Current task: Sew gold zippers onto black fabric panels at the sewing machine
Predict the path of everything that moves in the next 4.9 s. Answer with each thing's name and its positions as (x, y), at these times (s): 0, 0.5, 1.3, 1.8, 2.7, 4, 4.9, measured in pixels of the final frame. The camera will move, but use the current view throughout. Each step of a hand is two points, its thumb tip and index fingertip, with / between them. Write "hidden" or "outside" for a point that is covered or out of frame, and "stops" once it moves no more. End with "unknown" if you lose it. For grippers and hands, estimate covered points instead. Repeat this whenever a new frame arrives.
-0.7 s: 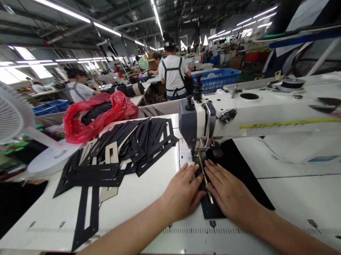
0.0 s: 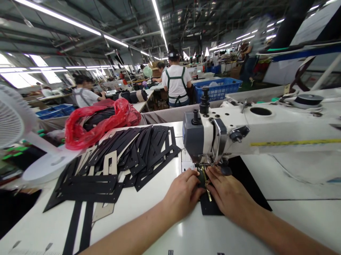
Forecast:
black fabric panel with gold zipper: (234, 184) (229, 177) (231, 176) (229, 176) (231, 173) (227, 166) (227, 163)
left hand: (202, 188)/(202, 186) (201, 177)/(201, 178) (202, 182)/(202, 183) (200, 194)/(206, 185) (203, 184)/(204, 185) (199, 178)/(201, 177) (197, 174)/(199, 174)
right hand: (210, 183)/(205, 171) (208, 172)/(205, 170) (209, 167)/(208, 168) (212, 189)/(206, 177) (218, 188)/(206, 180) (215, 176)/(208, 173) (218, 172)/(215, 168)

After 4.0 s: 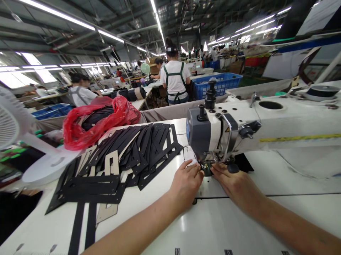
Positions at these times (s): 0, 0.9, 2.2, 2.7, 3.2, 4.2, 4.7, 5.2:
black fabric panel with gold zipper: (232, 162) (231, 160) hidden (253, 195) (249, 201) (248, 196) (246, 191) (246, 189)
right hand: (220, 173)/(212, 170) (222, 168)/(219, 165) unknown

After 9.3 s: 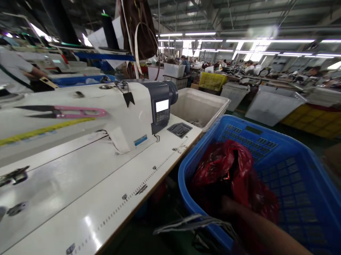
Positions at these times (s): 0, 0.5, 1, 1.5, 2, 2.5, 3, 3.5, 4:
black fabric panel with gold zipper: hidden (220, 159) (94, 200) hidden hidden (17, 245) (47, 229) (34, 236) (49, 229)

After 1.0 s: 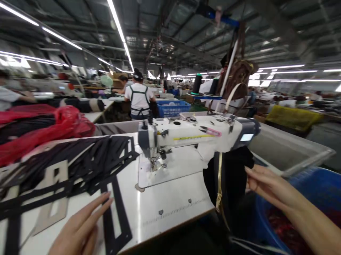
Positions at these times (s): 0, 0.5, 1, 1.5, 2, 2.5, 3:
black fabric panel with gold zipper: (228, 181) (162, 186) (174, 207) (175, 183) (177, 185) stops
right hand: (245, 169)/(243, 178) (181, 185)/(179, 166) unknown

